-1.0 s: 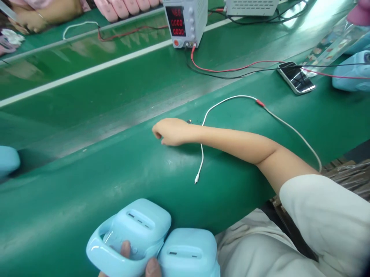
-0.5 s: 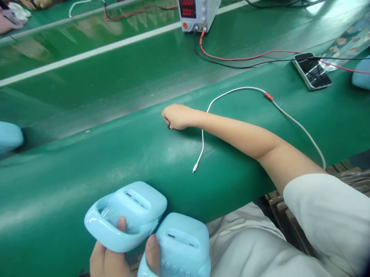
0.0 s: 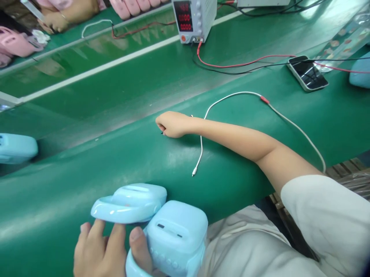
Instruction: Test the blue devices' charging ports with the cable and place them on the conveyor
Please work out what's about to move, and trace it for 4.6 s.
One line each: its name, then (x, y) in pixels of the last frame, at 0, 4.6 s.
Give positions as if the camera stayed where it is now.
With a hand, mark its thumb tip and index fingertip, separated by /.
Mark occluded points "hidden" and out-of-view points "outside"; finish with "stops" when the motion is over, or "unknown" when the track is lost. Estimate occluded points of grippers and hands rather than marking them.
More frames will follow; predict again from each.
right hand: (168, 133)/(166, 133) (181, 221)/(177, 203)

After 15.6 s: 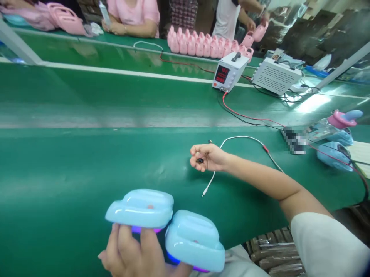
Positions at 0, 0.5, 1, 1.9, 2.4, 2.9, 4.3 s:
light blue speaker with handle: (142, 210) (146, 149) hidden hidden hidden hidden hidden
light blue speaker with handle: (194, 241) (168, 195) (165, 148) (162, 106) (158, 105) hidden (144, 105)
small black USB dongle: (200, 161) (212, 157) hidden hidden hidden hidden hidden
left hand: (191, 237)/(148, 208) (162, 176)/(142, 164) unknown
right hand: (198, 157)/(193, 154) (205, 161)/(207, 160) (200, 166)/(201, 165) (199, 169)/(199, 167) stops

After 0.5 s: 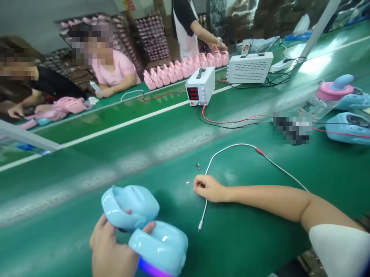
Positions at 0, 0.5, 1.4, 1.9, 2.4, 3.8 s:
light blue speaker with handle: (161, 248) (155, 191) (150, 145) (147, 147) hidden (136, 151)
right hand: (195, 192)/(197, 191) (194, 198)/(194, 197) (194, 200)/(193, 199) stops

